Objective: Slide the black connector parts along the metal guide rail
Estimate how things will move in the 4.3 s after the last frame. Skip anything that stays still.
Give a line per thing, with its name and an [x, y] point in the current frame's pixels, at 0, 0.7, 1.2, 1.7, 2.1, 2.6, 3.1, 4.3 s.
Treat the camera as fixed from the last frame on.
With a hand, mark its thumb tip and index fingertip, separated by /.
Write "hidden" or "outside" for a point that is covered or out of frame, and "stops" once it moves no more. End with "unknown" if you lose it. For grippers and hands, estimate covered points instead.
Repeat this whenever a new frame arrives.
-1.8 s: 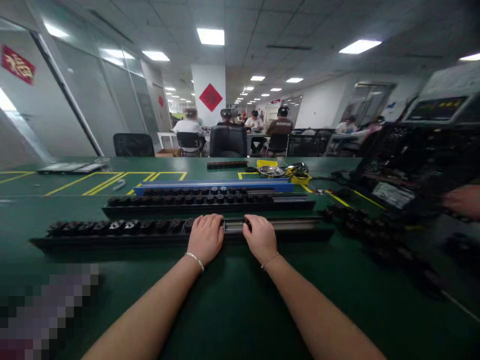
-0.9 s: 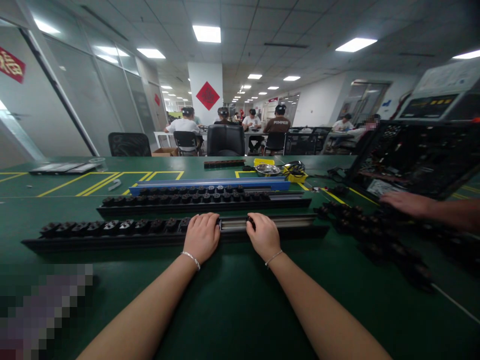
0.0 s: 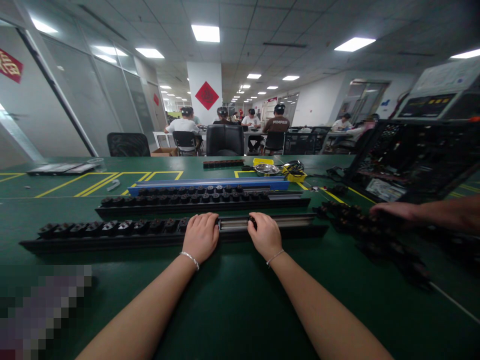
black plastic connector: [252, 220] [258, 220] [261, 221] [262, 221] [267, 220] [269, 220] [272, 220] [273, 218]
right hand: [251, 222]/[249, 216] [257, 221]/[254, 215] [260, 221]/[257, 215] [262, 222]/[257, 215] [266, 221]/[263, 214] [268, 221]/[265, 214] [272, 220]/[268, 213] [275, 220]/[270, 213]

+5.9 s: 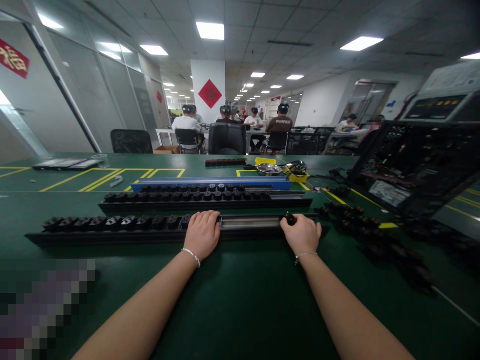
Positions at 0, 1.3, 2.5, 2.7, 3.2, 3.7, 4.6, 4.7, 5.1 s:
black plastic connector: [290, 219] [299, 218] [311, 218] [312, 217] [317, 217] [321, 218] [328, 218] [329, 217] [353, 223]
right hand: [285, 219]/[290, 220] [294, 219]/[299, 219] [305, 218]/[310, 217] [306, 218]/[311, 217] [311, 218]/[317, 216] [314, 218]/[320, 216] [322, 218]/[327, 214] [323, 218]/[328, 214] [342, 222]/[351, 221]

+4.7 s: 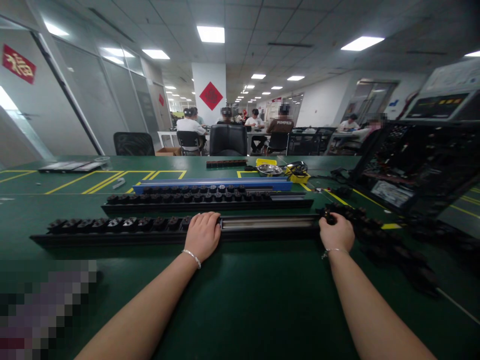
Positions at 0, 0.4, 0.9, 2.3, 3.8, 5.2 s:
black plastic connector: [330, 218] [354, 223] [349, 229] hidden hidden hidden
black plastic connector: hidden hidden hidden [217, 220] [223, 220] [230, 220]
left hand: [219, 224]/[221, 216] [219, 224]/[221, 216] [219, 224]/[221, 216] [214, 224]/[219, 217] [224, 225]/[224, 217] [230, 226]/[228, 214]
right hand: [323, 219]/[329, 215] [343, 223]/[352, 222] [341, 233]/[350, 231] [284, 222]/[280, 216] [284, 222]/[280, 216] [242, 240]/[232, 228]

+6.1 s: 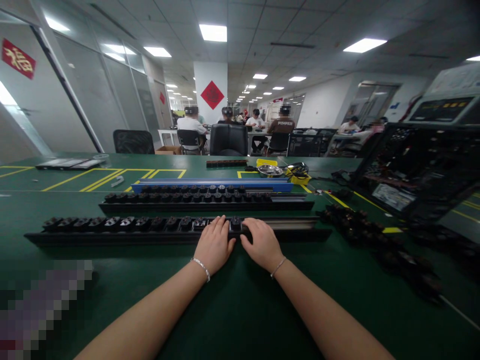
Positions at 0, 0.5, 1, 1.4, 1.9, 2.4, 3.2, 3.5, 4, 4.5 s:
black plastic connector: [235, 223] [240, 223] [244, 224] [247, 223] [252, 223] [258, 223] [262, 223] [263, 223] stops
right hand: [244, 235]/[241, 224] [237, 225]/[240, 221] [241, 225]/[244, 219] [246, 224]/[248, 219] [250, 224]/[252, 220] [255, 224]/[258, 220] [259, 224]/[260, 220] [260, 224]/[262, 221] [262, 223]/[263, 221] [265, 224]/[266, 221]

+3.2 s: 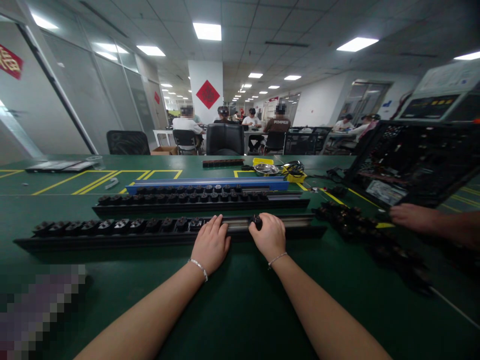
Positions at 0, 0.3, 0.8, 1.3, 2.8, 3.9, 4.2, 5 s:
black plastic connector: [258, 222] [260, 222] [261, 222] [263, 222] [273, 222] [283, 222] [287, 220] [293, 220]
right hand: [255, 223]/[257, 219] [256, 222]/[258, 219] [258, 222]/[260, 219] [261, 222]/[262, 220] [271, 222]/[272, 219] [280, 221]/[281, 219] [284, 221]/[284, 220] [290, 220]/[291, 220]

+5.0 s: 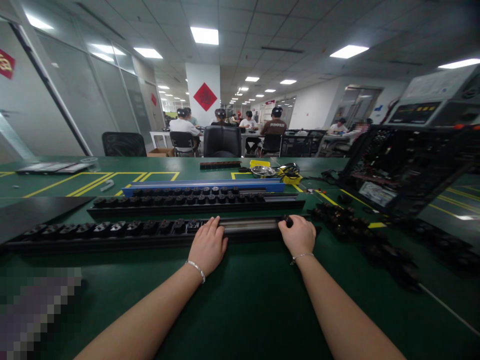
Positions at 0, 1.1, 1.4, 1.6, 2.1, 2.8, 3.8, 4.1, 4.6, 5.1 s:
black plastic connector: [288, 221] [298, 221] [302, 221] [304, 221] [307, 221] [313, 221] [331, 221] [340, 223] [349, 238] [351, 238]
right hand: [285, 221]/[286, 220] [295, 221]/[296, 219] [299, 221]/[300, 218] [300, 221]/[302, 218] [302, 220]/[304, 218] [309, 221]/[310, 217] [326, 221]/[327, 218] [334, 223]/[337, 220] [341, 241]/[346, 237] [346, 240]/[348, 233]

